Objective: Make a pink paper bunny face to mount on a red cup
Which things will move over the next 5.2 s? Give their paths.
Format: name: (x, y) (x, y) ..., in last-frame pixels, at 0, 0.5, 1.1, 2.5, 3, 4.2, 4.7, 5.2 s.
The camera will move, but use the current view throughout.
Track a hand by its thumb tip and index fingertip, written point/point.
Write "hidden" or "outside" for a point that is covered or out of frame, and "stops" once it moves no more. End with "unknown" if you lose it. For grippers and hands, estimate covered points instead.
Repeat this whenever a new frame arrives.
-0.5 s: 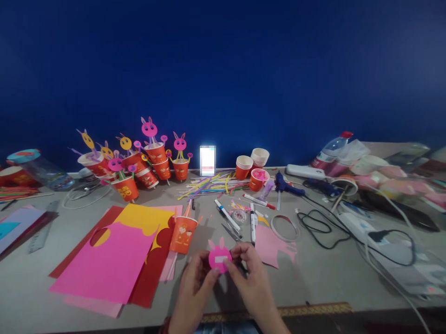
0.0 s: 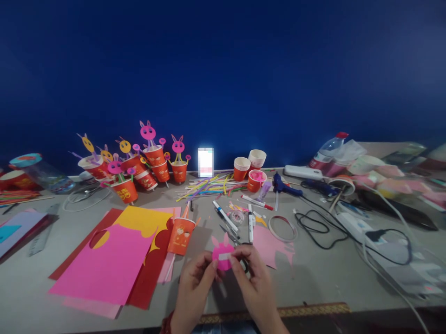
pink paper bunny face: (224, 256) (222, 252) (219, 253) (221, 255) (217, 254) (229, 250) (240, 262) (236, 262)
red paper cup with orange straws: (181, 236) (181, 236) (181, 236) (181, 236) (181, 236) (181, 234) (209, 268) (213, 278)
left hand: (218, 259)/(222, 267) (217, 267)/(222, 263) (214, 269)/(222, 268) (214, 268)/(221, 267) (209, 255)/(214, 268) (186, 233)/(169, 215) (210, 280)/(203, 243) (205, 282)/(209, 241)
right hand: (235, 257)/(233, 258) (231, 261)/(222, 259) (229, 264)/(220, 261) (230, 262)/(223, 264) (267, 234)/(266, 239) (239, 251)/(241, 257) (252, 255)/(251, 257) (245, 256)/(246, 257)

